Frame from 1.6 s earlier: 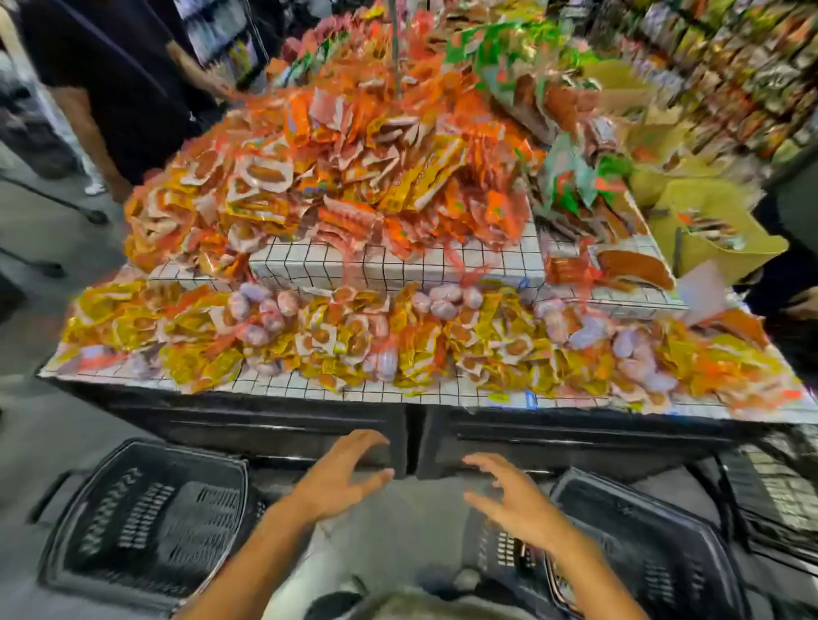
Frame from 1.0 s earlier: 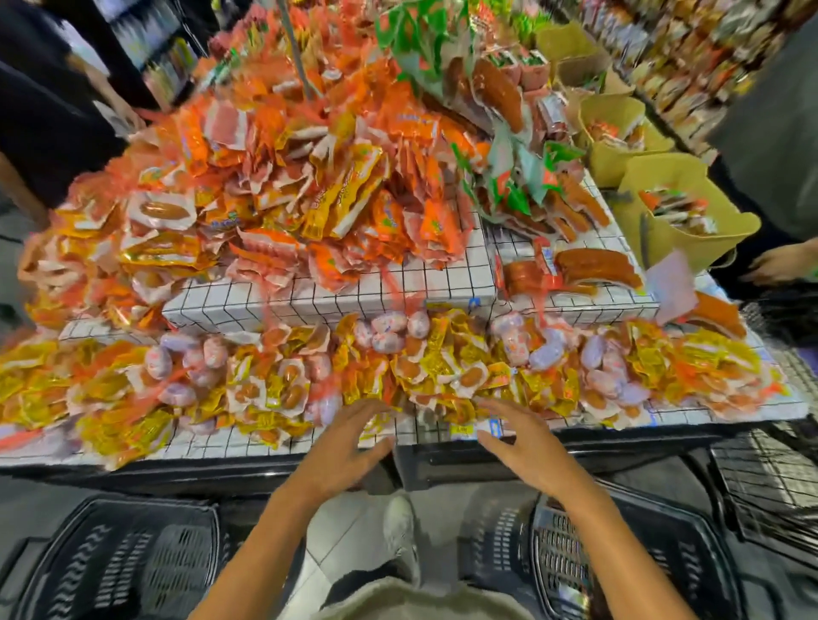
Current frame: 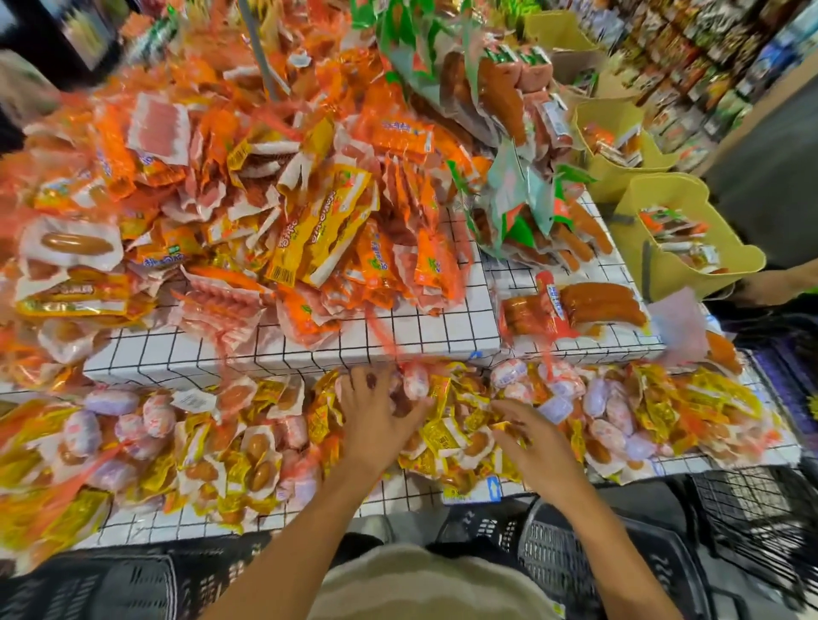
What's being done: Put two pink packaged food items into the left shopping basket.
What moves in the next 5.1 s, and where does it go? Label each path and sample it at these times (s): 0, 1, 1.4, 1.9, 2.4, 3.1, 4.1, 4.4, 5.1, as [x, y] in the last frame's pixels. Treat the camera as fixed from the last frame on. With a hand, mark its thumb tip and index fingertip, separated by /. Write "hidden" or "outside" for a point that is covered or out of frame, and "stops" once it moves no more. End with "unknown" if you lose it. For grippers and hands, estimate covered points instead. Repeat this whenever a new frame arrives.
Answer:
red net bag of pink sausages: [412, 384] [397, 398] [400, 398] [398, 398] [397, 406] outside outside outside outside
red net bag of pink sausages: [534, 387] [534, 387] [528, 390] [545, 392] [594, 383] [354, 575] outside outside outside
left hand: [429, 395]/[392, 367] [369, 355]/[379, 372] [387, 369]/[392, 370] [374, 349]/[385, 367] [351, 351]/[369, 351] outside/[129, 597] outside outside outside
right hand: [490, 432]/[487, 404] [552, 385]/[564, 360] [544, 376]/[542, 368] [606, 359]/[592, 356] [642, 326]/[613, 335] [357, 444]/[336, 458] outside outside [123, 606]/outside

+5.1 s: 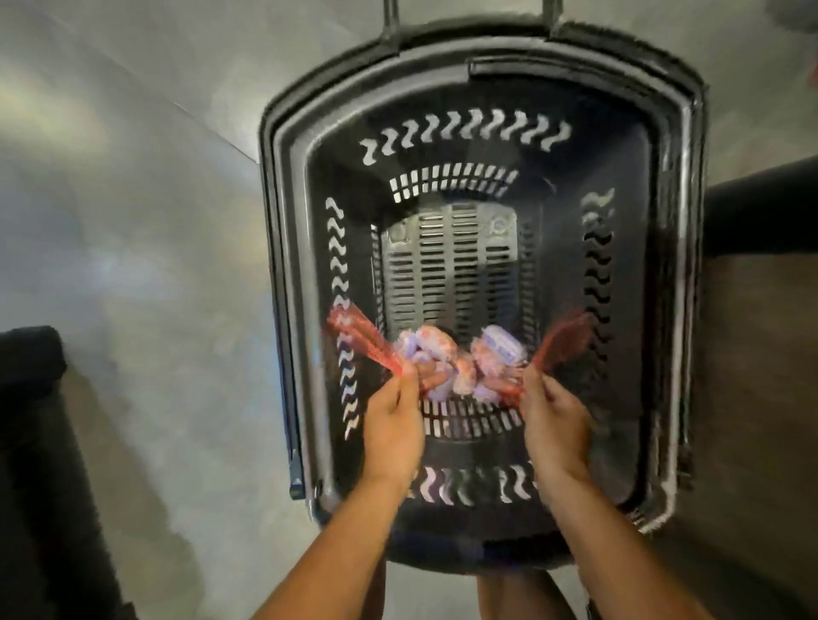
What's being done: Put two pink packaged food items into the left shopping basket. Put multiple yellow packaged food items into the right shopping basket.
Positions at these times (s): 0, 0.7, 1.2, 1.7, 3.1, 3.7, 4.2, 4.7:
red net bag of pink sausages: [428, 358] [427, 374] [423, 409] [423, 409] hidden hidden hidden hidden
red net bag of pink sausages: [492, 364] [489, 370] [494, 409] [494, 409] hidden hidden hidden hidden
left hand: [412, 368]/[441, 371] [420, 408]/[419, 385] unknown
right hand: [527, 369]/[504, 383] [495, 409]/[495, 390] unknown

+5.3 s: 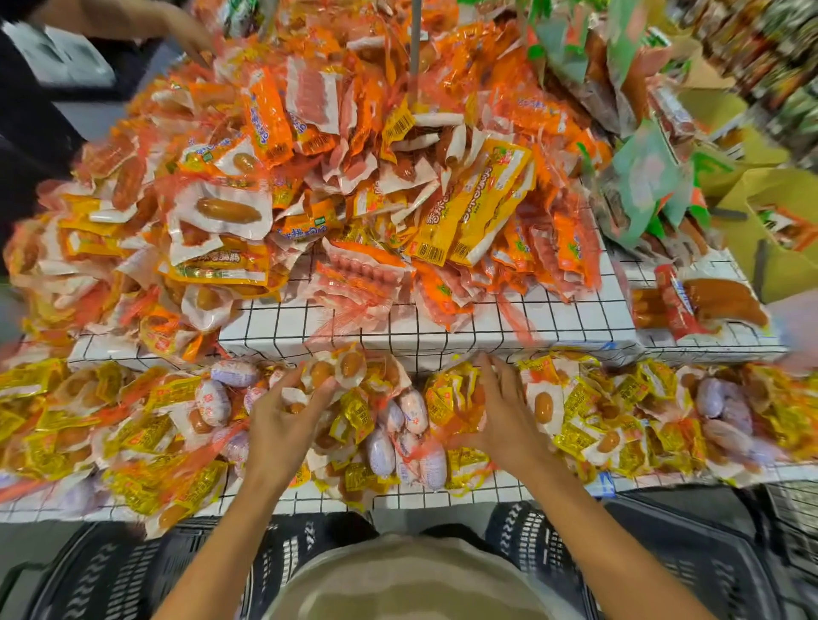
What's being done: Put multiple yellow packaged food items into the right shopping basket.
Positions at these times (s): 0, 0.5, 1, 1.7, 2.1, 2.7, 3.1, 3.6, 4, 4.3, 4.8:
net bag of yellow snack packets: [345, 415] [347, 414] [352, 409] [344, 407] [505, 481] outside outside [695, 557] [657, 548] [637, 549] [599, 543]
net bag of yellow snack packets: [458, 415] [456, 414] [474, 402] [488, 437] [669, 601] outside outside outside [630, 580] [596, 581] [592, 579]
left hand: [330, 383]/[313, 362] [338, 371]/[317, 361] [337, 364]/[324, 341] [314, 362]/[322, 340] [525, 486]/[445, 435] outside outside [707, 552]/[695, 544] [661, 545]/[667, 546] [641, 547]/[642, 546] [590, 544]/[591, 535]
right hand: [443, 437]/[483, 350] [465, 402]/[471, 380] [511, 360]/[507, 348] [557, 429]/[550, 398] [761, 617]/[732, 573] outside outside outside [643, 602]/[639, 599] [598, 591]/[589, 590] [582, 593]/[587, 593]

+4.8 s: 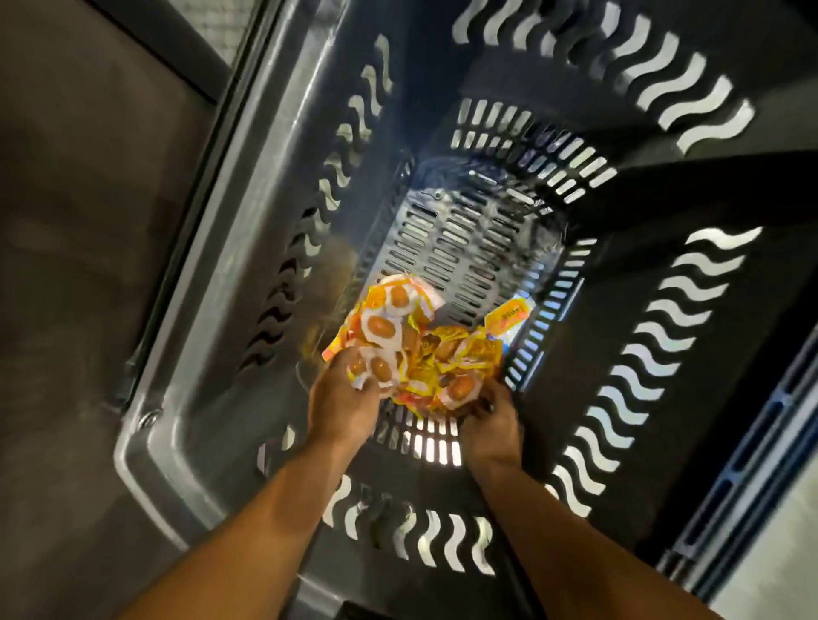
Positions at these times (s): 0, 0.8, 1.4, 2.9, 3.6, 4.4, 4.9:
net bag of yellow snack packets: [383, 332] [392, 366] [392, 366] hidden hidden hidden hidden
net bag of yellow snack packets: [454, 364] [472, 397] [472, 397] hidden hidden hidden hidden

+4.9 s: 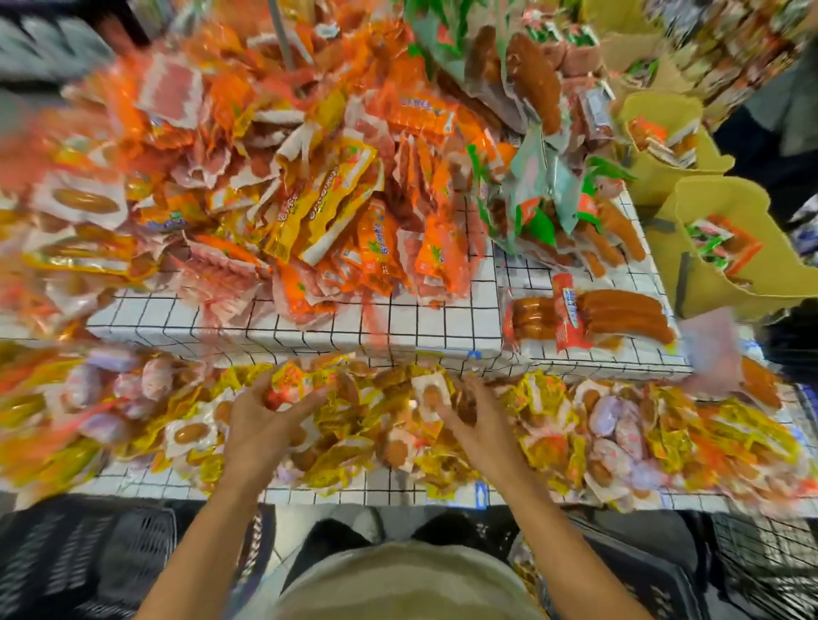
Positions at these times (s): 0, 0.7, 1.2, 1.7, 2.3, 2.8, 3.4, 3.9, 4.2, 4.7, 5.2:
net bag of yellow snack packets: [326, 426] [314, 427] [312, 425] [320, 419] [441, 532] outside [629, 599] [575, 570] [566, 565] [561, 568] [559, 571]
net bag of yellow snack packets: [428, 435] [416, 428] [412, 425] [447, 438] outside outside outside outside [551, 610] stops
left hand: [326, 390]/[299, 368] [315, 394]/[279, 364] [315, 386]/[283, 358] [314, 384]/[308, 373] [473, 559]/[428, 449] outside outside/[660, 599] [601, 581]/[596, 566] [588, 575]/[589, 566] [561, 571]/[560, 557] [568, 601]/[575, 588]
right hand: [440, 404]/[460, 375] [408, 415]/[439, 382] [424, 396]/[437, 383] [477, 434]/[493, 420] outside outside outside outside outside outside outside

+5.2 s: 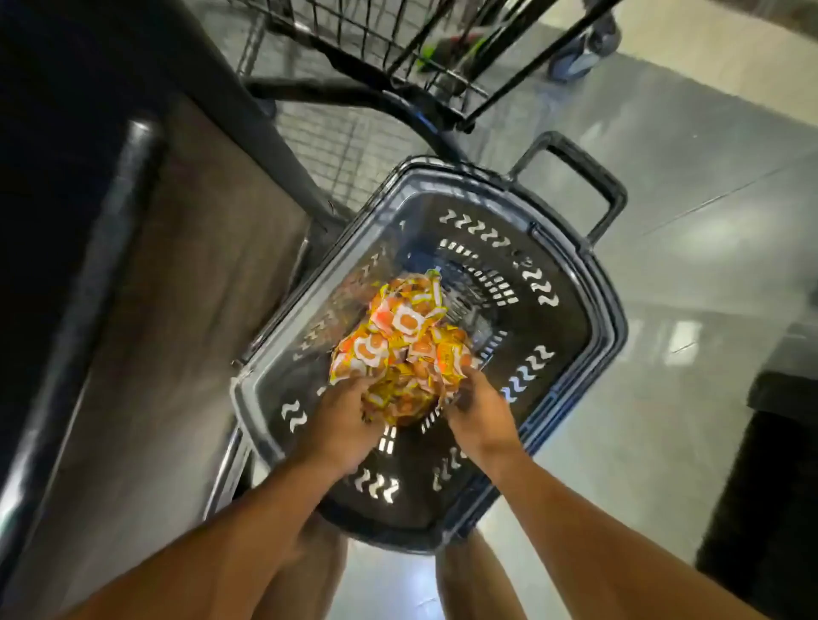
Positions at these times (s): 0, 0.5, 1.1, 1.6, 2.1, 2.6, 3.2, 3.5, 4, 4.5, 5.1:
left hand: [379, 412]/[377, 375] outside unknown
right hand: [447, 396]/[454, 369] outside unknown

